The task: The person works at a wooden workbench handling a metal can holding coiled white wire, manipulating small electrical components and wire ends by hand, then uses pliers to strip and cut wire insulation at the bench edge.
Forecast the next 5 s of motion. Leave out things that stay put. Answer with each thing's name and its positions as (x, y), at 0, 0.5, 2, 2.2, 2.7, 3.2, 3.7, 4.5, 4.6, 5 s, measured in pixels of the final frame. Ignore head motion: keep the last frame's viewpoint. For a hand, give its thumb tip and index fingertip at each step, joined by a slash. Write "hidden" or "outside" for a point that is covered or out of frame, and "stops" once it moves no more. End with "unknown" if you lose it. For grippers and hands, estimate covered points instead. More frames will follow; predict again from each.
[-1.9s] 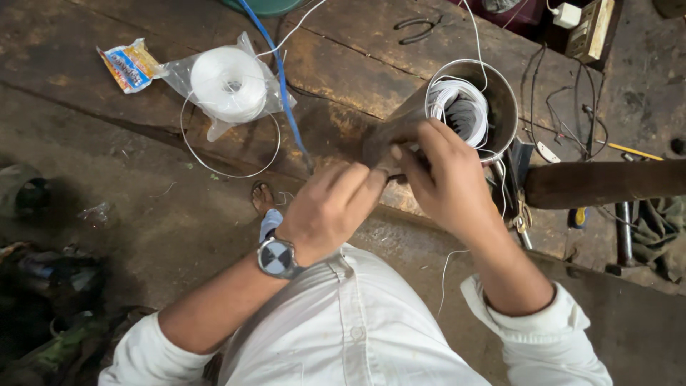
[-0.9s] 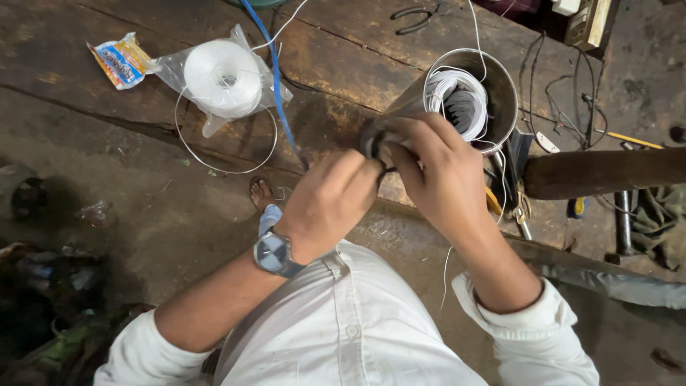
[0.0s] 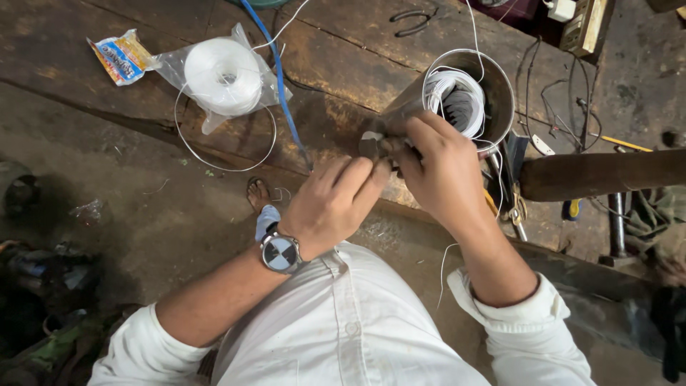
blue electrical cable: (281, 92) (279, 90) (283, 87) (289, 89) (287, 88) (291, 90) (291, 89) (294, 89) (294, 92) (301, 89)
tape strip with pale backing: (375, 143) (387, 193) (375, 143) (385, 184) (378, 131) (391, 207) (384, 132) (378, 124) (382, 139) (399, 214)
left hand: (372, 188)/(382, 164) (370, 180)/(370, 165) (380, 182)/(381, 164) (375, 177)/(374, 168) (371, 192)/(384, 167) (376, 182)/(375, 165) (381, 180)/(386, 162) (381, 186)/(388, 161) stops
right hand: (399, 150)/(397, 134) (389, 174)/(389, 178) (400, 157)/(399, 137) (386, 188)/(392, 173) (403, 144)/(394, 128) (392, 182)/(394, 181) (406, 146)/(400, 129) (403, 142)/(396, 128) (409, 147)/(405, 131) (405, 180)/(404, 182)

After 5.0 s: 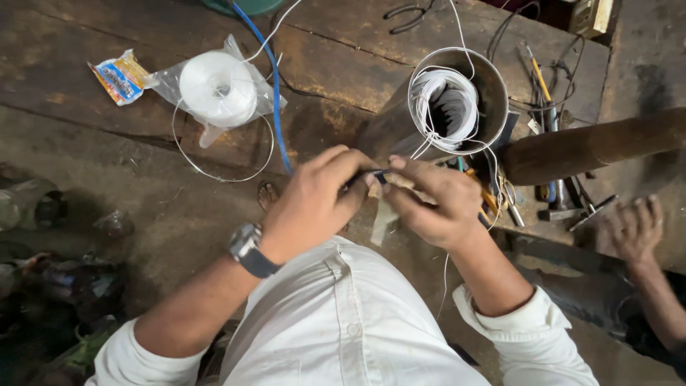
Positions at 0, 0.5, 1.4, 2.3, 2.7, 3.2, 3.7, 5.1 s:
tape strip with pale backing: (383, 214) (370, 147) (369, 135) (382, 145) (378, 210) (382, 142) (390, 186) (396, 166)
left hand: (369, 185)/(370, 171) (375, 187)/(376, 167) (376, 185)/(373, 169) (373, 184)/(380, 164) (375, 179)/(374, 167) (373, 183)/(379, 161) (387, 171)/(380, 163) (388, 163)/(393, 162)
right hand: (388, 180)/(384, 182) (394, 151)/(388, 134) (405, 148)/(401, 130) (398, 146)/(389, 128) (395, 173)/(397, 168) (399, 150)/(391, 128) (388, 199)/(396, 207) (403, 172)/(400, 158)

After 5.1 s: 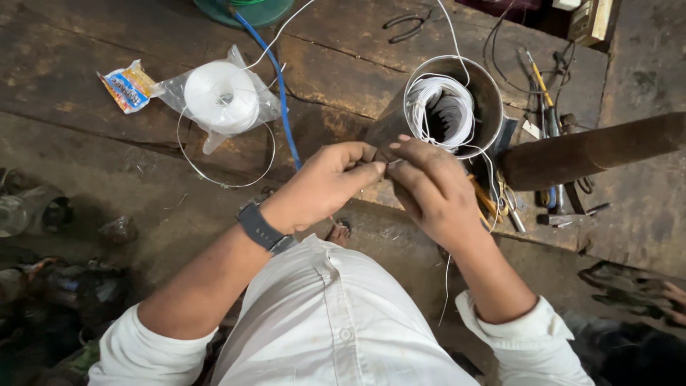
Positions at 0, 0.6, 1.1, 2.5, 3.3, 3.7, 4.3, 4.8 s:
blue electrical cable: (283, 99) (283, 100) (284, 99) (288, 101) (294, 103) (305, 111) (316, 125) (301, 120)
tape strip with pale backing: (389, 172) (382, 147) (391, 169) (387, 165) hidden hidden hidden hidden
black electrical tape roll: (440, 191) (440, 191) (440, 191) (440, 191) (440, 191) (440, 191) (443, 193) (413, 209)
left hand: (382, 169)/(388, 167) (371, 180)/(380, 163) (372, 175)/(373, 160) (371, 179)/(376, 158) (392, 153)/(383, 153) (406, 157)/(382, 162) (386, 158)/(387, 171) (339, 209)/(345, 193)
right hand: (397, 177)/(393, 164) (402, 154)/(392, 137) (406, 159)/(400, 151) (407, 163)/(389, 141) (389, 173)/(383, 166) (399, 172)/(393, 186) (426, 207)/(438, 189) (419, 222)/(417, 219)

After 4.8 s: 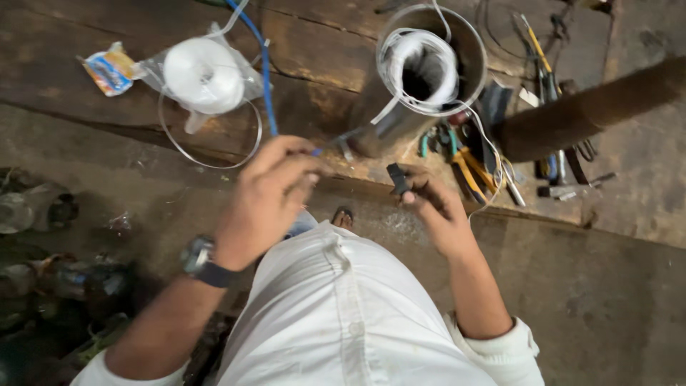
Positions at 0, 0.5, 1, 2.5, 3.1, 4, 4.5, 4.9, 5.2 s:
blue electrical cable: (267, 81) (240, 67) (240, 71) (236, 62) (244, 64) (240, 54) (245, 55) (250, 55) (255, 50)
black electrical tape roll: (399, 180) (357, 187) (354, 175) (357, 166) (342, 124) (364, 154) (345, 107) (368, 122) (355, 111)
left hand: (314, 177)/(320, 160) (327, 172)/(318, 157) (319, 164)/(328, 146) (316, 143)/(313, 139) (334, 136)/(322, 136) (328, 132)/(321, 129) (346, 124)/(331, 125) (337, 131)/(332, 119) (354, 119)/(340, 122)
right hand: (408, 195)/(406, 193) (355, 207)/(364, 197) (345, 187)/(354, 189) (362, 164)/(376, 159) (350, 154)/(364, 150) (369, 150)/(381, 144) (362, 147)/(377, 139) (390, 144)/(404, 136) (375, 141)/(390, 135)

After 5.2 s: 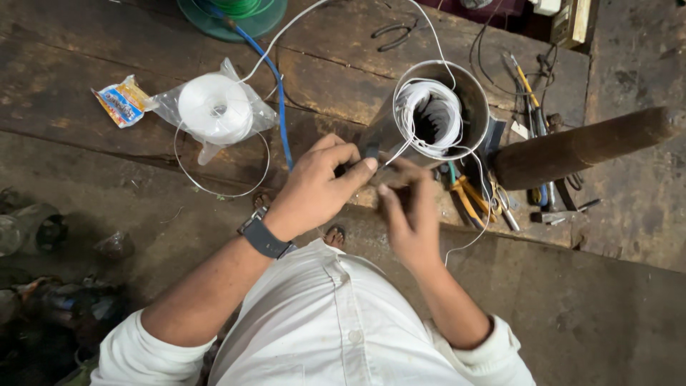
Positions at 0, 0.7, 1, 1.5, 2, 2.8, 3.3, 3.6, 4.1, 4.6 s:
blue electrical cable: (282, 101) (287, 107) (287, 105) (287, 100) (286, 102) (286, 108) (289, 117) (293, 115) (285, 109) (268, 109)
black electrical tape roll: (370, 153) (391, 154) (385, 185) (378, 142) (391, 164) (386, 180) (396, 181) (394, 267) (382, 215) (355, 196)
left hand: (373, 164)/(357, 163) (379, 166)/(364, 168) (375, 164)/(360, 164) (376, 167)/(357, 168) (358, 176)/(359, 161) (387, 157)/(373, 150) (382, 151)/(379, 150) (390, 166)/(378, 159) (371, 172)/(365, 162) (325, 199)/(319, 182)
right hand: (390, 182)/(404, 177) (403, 174)/(405, 159) (385, 184)/(401, 173) (416, 175)/(421, 162) (396, 169)/(407, 154) (383, 179)/(384, 157) (394, 181)/(376, 173) (415, 287)/(383, 266) (392, 223)/(390, 222) (362, 213)/(359, 211)

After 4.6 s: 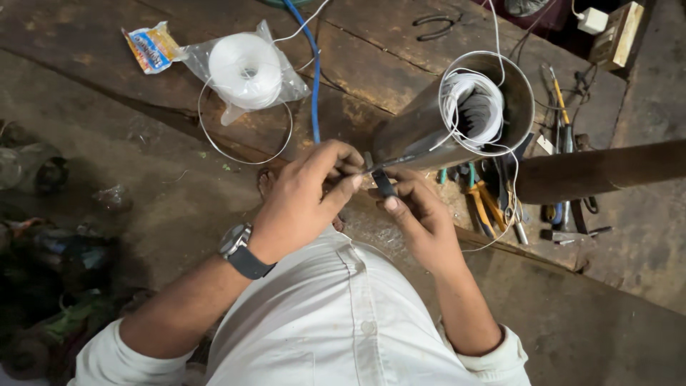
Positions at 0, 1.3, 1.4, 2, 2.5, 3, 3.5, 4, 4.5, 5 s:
blue electrical cable: (316, 77) (309, 74) (307, 73) (311, 74) (310, 75) (313, 74) (316, 70) (324, 67) (327, 64) (336, 66)
black electrical tape roll: (383, 183) (378, 156) (373, 139) (381, 154) (382, 170) (375, 134) (397, 139) (394, 159) (397, 130) (408, 135)
left hand: (358, 180)/(354, 162) (357, 177)/(347, 164) (366, 168)/(348, 166) (360, 174)/(351, 159) (373, 162)/(362, 159) (384, 157)/(370, 156) (377, 164)/(369, 152) (388, 150)/(376, 145) (403, 145)/(379, 145) (394, 157)/(381, 142)
right hand: (387, 202)/(383, 199) (402, 188)/(413, 155) (400, 182)/(414, 161) (401, 187)/(415, 176) (394, 182)/(404, 176) (401, 179)/(419, 169) (416, 186)/(431, 169) (410, 176)/(423, 165) (414, 174)/(433, 165) (443, 174)/(456, 161)

